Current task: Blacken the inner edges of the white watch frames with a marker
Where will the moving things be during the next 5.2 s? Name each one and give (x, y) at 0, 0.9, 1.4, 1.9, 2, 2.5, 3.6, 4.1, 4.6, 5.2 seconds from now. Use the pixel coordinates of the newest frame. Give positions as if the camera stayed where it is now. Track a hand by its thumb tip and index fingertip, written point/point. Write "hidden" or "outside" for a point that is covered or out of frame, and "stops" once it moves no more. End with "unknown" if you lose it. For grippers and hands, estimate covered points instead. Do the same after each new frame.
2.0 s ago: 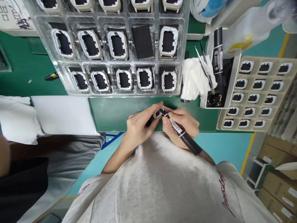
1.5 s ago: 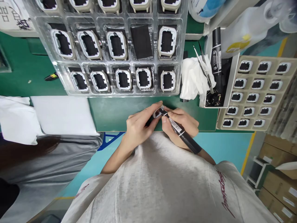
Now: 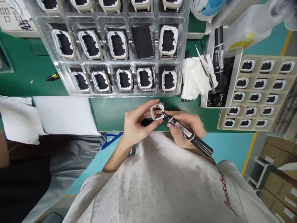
left hand: (164, 121)/(161, 100) (160, 117)/(165, 101) (159, 116)/(164, 102) (159, 116)/(166, 104) (159, 116)/(166, 104) (159, 116)/(167, 105) (165, 121)/(161, 102) (164, 121)/(161, 104) (162, 117)/(164, 105) (160, 116)/(163, 105)
right hand: (167, 126)/(171, 117) (164, 118)/(167, 118) (164, 118)/(166, 118) (165, 117)/(168, 117) (164, 117)/(167, 117) (164, 116)/(166, 117) (163, 123)/(169, 123) (163, 122)/(169, 122) (164, 117)/(167, 118) (162, 117)/(164, 117)

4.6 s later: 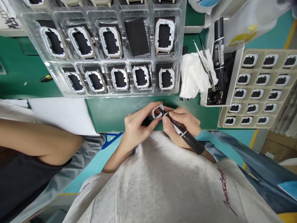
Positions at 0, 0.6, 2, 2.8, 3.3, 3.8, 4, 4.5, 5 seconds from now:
black marker pen: (182, 132) (182, 132) (187, 139) (186, 143) (185, 145) (183, 147) (184, 139) stops
white watch frame: (157, 111) (157, 111) (155, 116) (154, 118) (154, 122) (152, 121) (152, 117) (152, 117) (147, 116)
left hand: (160, 117)/(162, 104) (158, 116)/(161, 104) (166, 132)/(157, 104) (165, 133)/(158, 108) (161, 137)/(155, 112) (160, 137)/(155, 111) (162, 132)/(154, 109) (162, 128)/(154, 110) (146, 124)/(152, 106)
right hand: (162, 117)/(165, 117) (161, 116)/(162, 117) (165, 132)/(171, 128) (164, 139)/(173, 136) unknown

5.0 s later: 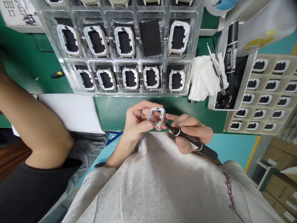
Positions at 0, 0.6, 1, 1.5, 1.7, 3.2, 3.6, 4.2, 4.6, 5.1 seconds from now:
black marker pen: (192, 141) (192, 142) (195, 139) (195, 135) (195, 134) hidden (204, 136) stops
white watch frame: (156, 117) (157, 116) (161, 114) (164, 112) (165, 112) (160, 109) (160, 38) hidden hidden hidden
white watch frame: (179, 37) (179, 37) (179, 37) (179, 37) (179, 37) (179, 37) (179, 37) (179, 37) (185, 39) (176, 39)
left hand: (156, 125)/(160, 107) (153, 122)/(163, 108) (167, 129)/(162, 105) (174, 120)/(165, 104) (173, 119)/(165, 105) (172, 120)/(162, 97) (171, 62)/(168, 27) unknown
right hand: (173, 142)/(185, 134) (173, 144)/(181, 137) (178, 137)/(188, 132) (176, 126)/(183, 120) (179, 127)/(185, 121) unknown

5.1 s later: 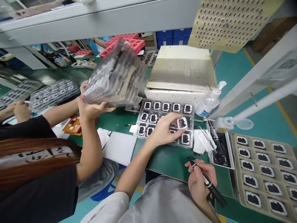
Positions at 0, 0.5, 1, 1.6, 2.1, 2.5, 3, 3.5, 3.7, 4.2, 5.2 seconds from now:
black marker pen: (207, 181) (207, 180) (208, 181) (205, 180) (205, 180) (205, 180) (205, 182) (203, 183) (204, 184) (203, 183) (192, 180)
white watch frame: (182, 123) (169, 151) (173, 153) (172, 152) (173, 152) (172, 153) (171, 155) (171, 156) (171, 156) (170, 156) (171, 162)
left hand: (183, 129)/(184, 119) (170, 157)/(172, 144) (176, 161)/(174, 148) (174, 160)/(173, 150) (174, 160)/(174, 151) (174, 161)/(173, 151) (172, 162)/(172, 151) (172, 162)/(174, 153) (172, 162)/(174, 152) (170, 163)/(173, 153) (172, 164)/(174, 157)
right hand: (195, 165)/(196, 167) (195, 163)/(197, 165) (193, 162)/(197, 164) (190, 161)/(193, 163) (190, 161)/(194, 163) (189, 161)/(192, 163) (188, 164)/(192, 166) (187, 165)/(189, 168) (187, 166)/(190, 168) (187, 165)/(189, 168) (176, 166)/(176, 166)

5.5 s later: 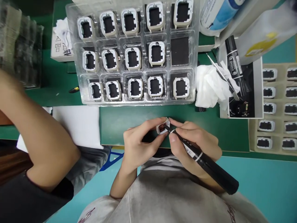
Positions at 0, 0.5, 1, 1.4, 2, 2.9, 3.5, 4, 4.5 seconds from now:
left hand: (164, 130)/(165, 121) (163, 130)/(165, 121) (163, 129)/(167, 121) (163, 129)/(166, 121) (163, 129)/(166, 122) (162, 129)/(166, 122) (163, 130)/(165, 122) (163, 130)/(164, 122) (171, 135)/(163, 119)

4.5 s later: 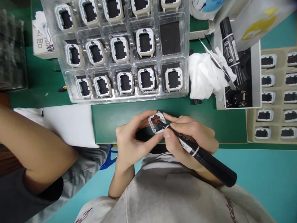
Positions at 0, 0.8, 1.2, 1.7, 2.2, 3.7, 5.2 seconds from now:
black marker pen: (197, 152) (190, 151) (189, 151) (189, 151) (192, 150) stops
white watch frame: (157, 123) (152, 119) (153, 120) stops
left hand: (167, 130)/(158, 113) (160, 127)/(154, 109) (158, 125)/(157, 112) (155, 124)/(159, 113) (155, 124)/(160, 114) (157, 126)/(158, 114) (158, 126)/(158, 114)
right hand: (165, 128)/(164, 134) (162, 130)/(161, 130) (159, 129)/(158, 132) (161, 128)/(160, 133) (161, 128)/(160, 131) (160, 127)/(159, 130) (160, 127)/(162, 128)

